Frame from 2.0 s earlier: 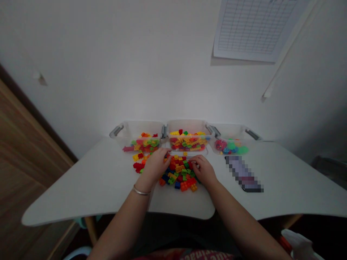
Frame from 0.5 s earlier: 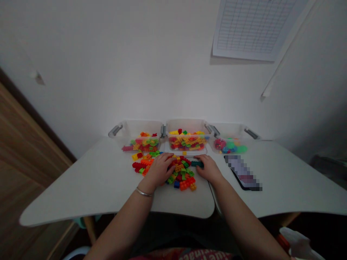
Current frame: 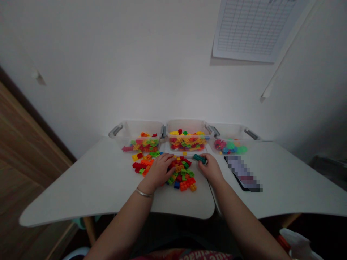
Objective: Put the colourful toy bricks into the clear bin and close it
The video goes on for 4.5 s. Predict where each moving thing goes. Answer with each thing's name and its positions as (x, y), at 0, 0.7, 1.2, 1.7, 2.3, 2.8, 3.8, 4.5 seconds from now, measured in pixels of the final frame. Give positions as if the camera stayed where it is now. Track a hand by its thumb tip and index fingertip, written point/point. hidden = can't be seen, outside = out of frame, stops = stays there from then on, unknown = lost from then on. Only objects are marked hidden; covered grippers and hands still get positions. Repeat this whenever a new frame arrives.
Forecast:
long teal brick: (200, 158) (201, 130) (193, 132) (190, 133) stops
small red brick: hidden hidden hidden hidden hidden (188, 163) (190, 163) (202, 131)
right hand: (200, 162)/(198, 157) (202, 134)/(204, 129) (198, 134)/(197, 130) (197, 144)/(196, 137) (188, 162)/(185, 160) (188, 165)/(184, 161) (194, 166)/(194, 167) (203, 135)/(206, 138)

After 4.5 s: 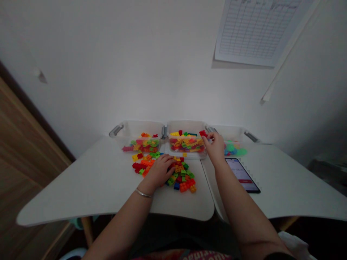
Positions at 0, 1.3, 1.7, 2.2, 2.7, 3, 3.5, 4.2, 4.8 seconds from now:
small yellow brick: (184, 155) (184, 155) (184, 155) (186, 155) (187, 156) (187, 156) (187, 156) (203, 140) hidden
right hand: (204, 136)/(207, 139) (194, 153)/(190, 153) (189, 161)/(183, 154) (190, 159)/(185, 153) (189, 158)/(187, 154) (187, 158)/(186, 152) (188, 158)/(187, 155) (203, 143)/(204, 139) (205, 136)/(206, 129)

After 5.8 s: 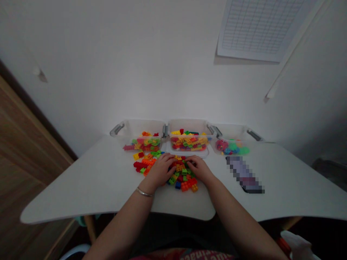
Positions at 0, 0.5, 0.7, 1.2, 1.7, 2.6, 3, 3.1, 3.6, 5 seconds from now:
small green brick: hidden hidden (188, 163) (189, 163) (191, 162) (202, 132) hidden hidden hidden hidden
right hand: (188, 163)/(184, 161) (187, 162)/(183, 159) (186, 163)/(183, 159) (191, 161)/(187, 158) (190, 165)/(187, 160) (203, 134)/(201, 129) (201, 134)/(197, 131) (201, 134)/(198, 132) (195, 151)/(190, 149) (191, 163)/(190, 160)

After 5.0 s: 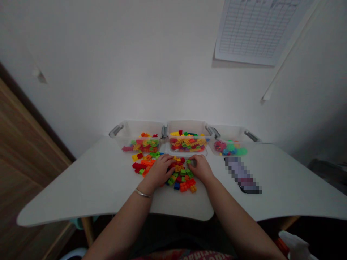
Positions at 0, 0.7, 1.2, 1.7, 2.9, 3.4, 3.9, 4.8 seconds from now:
small lime green brick: (189, 162) (206, 133) hidden hidden hidden hidden hidden hidden
small red brick: hidden hidden hidden hidden hidden (190, 163) (194, 164) (207, 133)
right hand: (190, 164)/(189, 161) (205, 134)/(204, 131) (201, 136)/(199, 134) (205, 143)/(203, 137) (192, 165)/(181, 162) (189, 164)/(186, 161) (191, 164)/(190, 162) (204, 134)/(203, 133)

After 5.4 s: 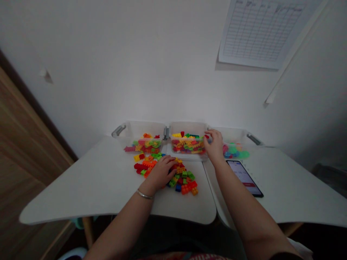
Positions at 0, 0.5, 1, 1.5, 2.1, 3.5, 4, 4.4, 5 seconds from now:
dark red brick: hidden hidden (186, 166) (190, 163) (196, 163) (209, 143) (200, 136) (195, 135) (195, 135)
right hand: (206, 137)/(204, 133) (190, 166)/(185, 164) (187, 168)/(182, 166) (193, 163)/(190, 163) (193, 164)/(191, 163) (208, 143)/(208, 142) (200, 138)/(198, 135) (198, 143)/(198, 133) (197, 166)/(194, 163)

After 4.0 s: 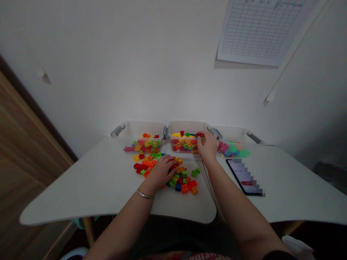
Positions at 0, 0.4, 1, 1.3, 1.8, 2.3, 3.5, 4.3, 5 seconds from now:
small lime green brick: (197, 170) (197, 170) (197, 170) (198, 169) (199, 170) (198, 169) (204, 136) hidden hidden
right hand: (199, 137)/(197, 134) (197, 142)/(198, 132) (197, 165)/(194, 162) (198, 173)/(194, 165) (200, 173)/(194, 166) (199, 171)/(195, 166) (202, 137)/(201, 134) (186, 165)/(184, 164) (185, 169)/(183, 168)

